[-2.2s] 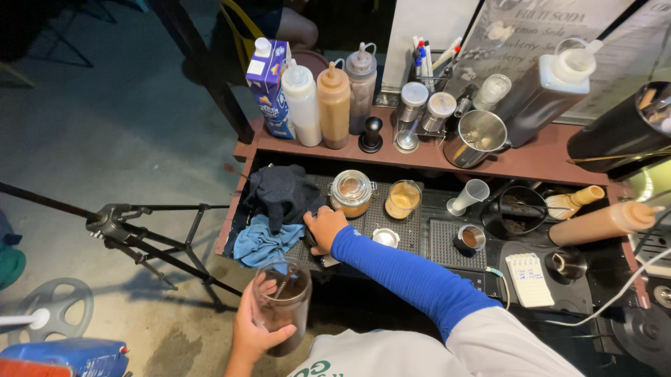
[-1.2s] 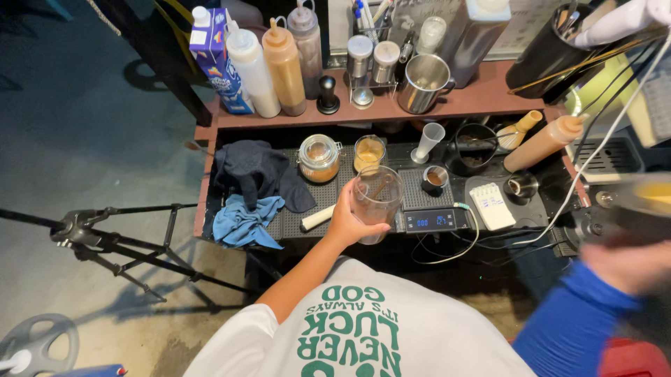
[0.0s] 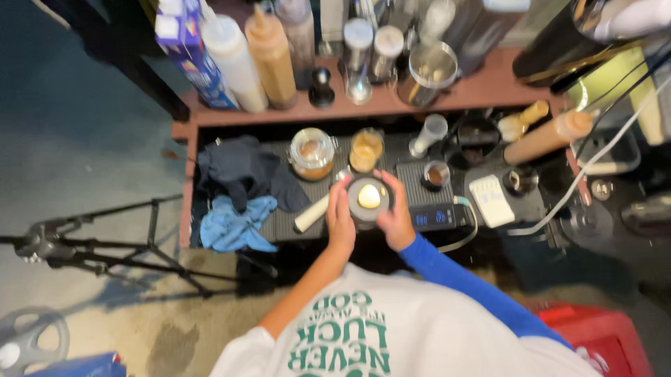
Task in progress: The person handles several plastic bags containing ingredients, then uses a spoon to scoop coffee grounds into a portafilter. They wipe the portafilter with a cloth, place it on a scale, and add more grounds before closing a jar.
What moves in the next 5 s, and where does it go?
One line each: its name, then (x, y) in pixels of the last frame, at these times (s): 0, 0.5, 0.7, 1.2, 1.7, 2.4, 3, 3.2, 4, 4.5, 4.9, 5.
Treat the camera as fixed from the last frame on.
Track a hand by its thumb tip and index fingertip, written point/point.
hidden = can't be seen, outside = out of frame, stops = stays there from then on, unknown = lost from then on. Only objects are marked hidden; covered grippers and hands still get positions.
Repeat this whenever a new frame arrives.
clear coffee canister: (368, 209) (367, 209) (369, 206) (376, 214) (380, 216) (391, 214) (519, 221) (566, 143) (527, 58) (495, 83) stops
dark canister lid with gold knob: (368, 197) (366, 207) (368, 204) (371, 205) (373, 207) (377, 201) (457, 185) (556, 111) (541, 34) hidden hidden hidden
portafilter with cream handle: (317, 210) (317, 210) (317, 210) (317, 210) (317, 210) (317, 210) (317, 210) (317, 210) (332, 197) (324, 201) (346, 190) (346, 190)
small metal dosing cup: (435, 175) (435, 175) (435, 175) (435, 175) (435, 175) (435, 175) (435, 175) (435, 175) (435, 175) (435, 175) (417, 187) (428, 181)
left hand: (343, 195)/(348, 181) (345, 204)/(349, 188) (347, 198)/(351, 187) (366, 206)/(361, 183) (370, 206)/(365, 184) (378, 214)/(368, 179) (456, 232)/(438, 138) (422, 219)/(408, 153) (322, 227)/(311, 211) (324, 222)/(313, 221) (342, 221)/(340, 221) (345, 223)/(341, 221)
right hand: (375, 214)/(382, 176) (392, 199)/(376, 184) (391, 195)/(375, 183) (378, 207)/(374, 184) (380, 207)/(376, 184) (383, 200)/(380, 181) (422, 221)/(477, 168) (486, 158)/(531, 133) (486, 82)/(538, 67) (447, 196)/(463, 178) (411, 195)/(427, 179) (414, 191)/(431, 176)

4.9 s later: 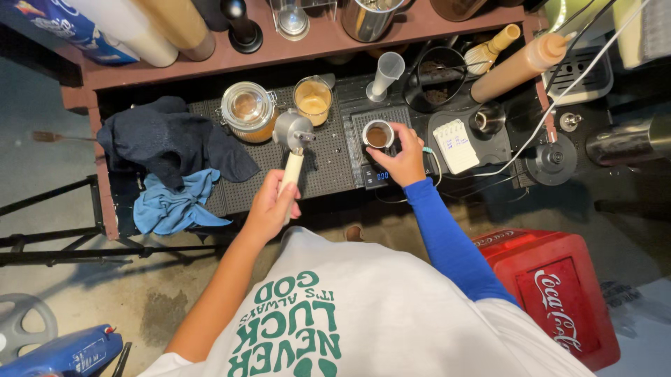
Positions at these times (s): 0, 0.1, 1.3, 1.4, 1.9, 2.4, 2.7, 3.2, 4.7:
portafilter with cream handle: (295, 148) (294, 149) (306, 146) (307, 145) (251, 160) (298, 174) (319, 176) (327, 176) (327, 176)
small metal dosing cup: (377, 137) (388, 130) (346, 142) (346, 143) (277, 154) (284, 180) (314, 166) (325, 162) (327, 163)
left hand: (293, 185)/(292, 185) (296, 187)/(293, 185) (299, 179)/(284, 166) (300, 180)/(284, 165) (261, 191)/(258, 188) (296, 186)/(311, 188) (320, 189)/(331, 189) (329, 188)/(336, 191) (330, 198)/(339, 210)
right hand: (374, 145)/(391, 124) (376, 141)/(395, 121) (327, 153)/(340, 122) (323, 153)/(336, 122) (276, 171)/(283, 128) (286, 178)/(271, 154) (321, 172)/(317, 149) (333, 170)/(333, 149) (329, 178)/(329, 154)

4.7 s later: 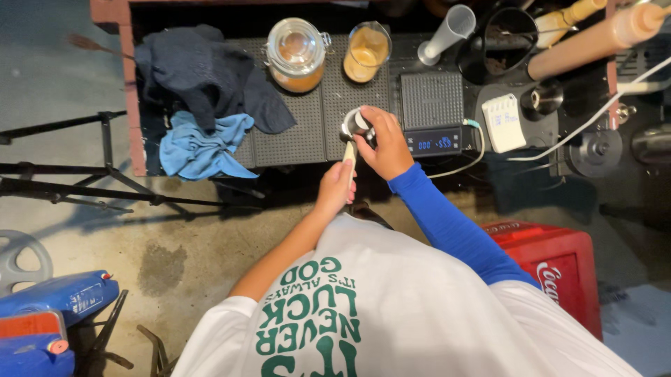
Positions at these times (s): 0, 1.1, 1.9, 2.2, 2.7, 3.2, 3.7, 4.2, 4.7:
portafilter with cream handle: (351, 138) (346, 171) (350, 188) (337, 179) (324, 146) (323, 148) (337, 158) (340, 162) (339, 167)
round black coffee distributor: hidden hidden hidden hidden (386, 44) (386, 44) (373, 91) (358, 145) (347, 152)
left hand: (348, 163)/(353, 177) (317, 182)/(305, 202) (316, 189)/(301, 207) (305, 184)/(292, 202) (303, 165)/(303, 184) (311, 173)/(316, 188) (323, 180)/(326, 195) (328, 181)/(327, 197) (329, 181)/(328, 198)
right hand: (358, 139)/(366, 113) (375, 195)/(366, 131) (384, 242)/(340, 186) (396, 177)/(391, 131) (425, 235)/(428, 245) (419, 56)/(416, 36) (379, 61)/(372, 29) (358, 163)/(351, 125) (348, 169)/(339, 135)

